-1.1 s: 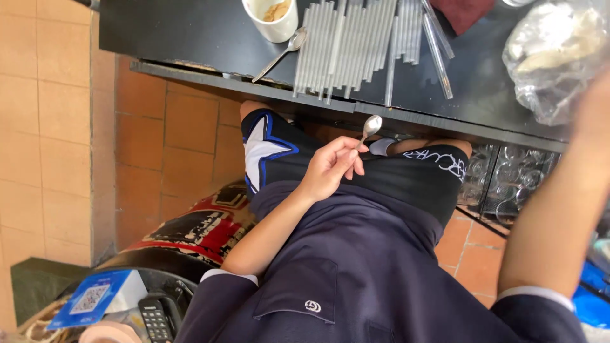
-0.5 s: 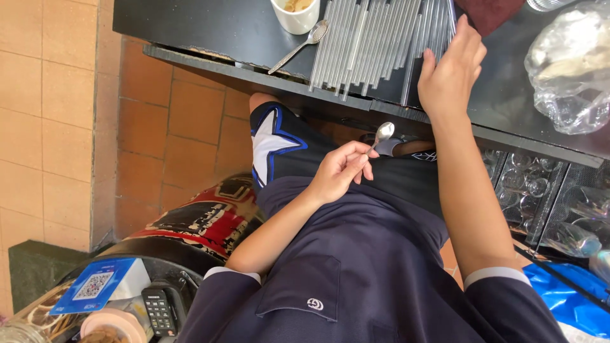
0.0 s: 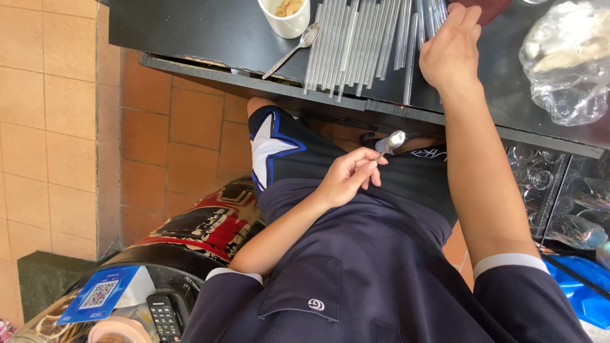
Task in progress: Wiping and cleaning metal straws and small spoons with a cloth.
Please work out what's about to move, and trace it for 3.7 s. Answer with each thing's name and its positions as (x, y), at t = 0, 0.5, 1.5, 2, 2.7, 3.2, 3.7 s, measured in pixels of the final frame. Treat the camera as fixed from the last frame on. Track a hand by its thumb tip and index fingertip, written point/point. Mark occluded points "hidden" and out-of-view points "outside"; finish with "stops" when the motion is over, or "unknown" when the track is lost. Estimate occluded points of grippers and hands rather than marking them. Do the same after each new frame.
small metal spoon: (392, 144) (395, 147) (393, 144) (395, 145) (392, 140) (375, 128) (374, 128)
bunch of clear straws: (434, 17) (434, 20) (502, 31) (510, 36) (492, 52) hidden hidden
left hand: (374, 164)/(384, 163) (378, 165)/(388, 164) (379, 164)/(387, 165) (380, 165)/(388, 166) (377, 160)/(385, 161) (364, 146)/(371, 143) (363, 146)/(371, 143)
right hand: (434, 46)/(455, 14) (438, 36)/(460, 5) (484, 26)/(509, 7) (483, 33)/(490, 29) (517, 14)/(494, 28) unknown

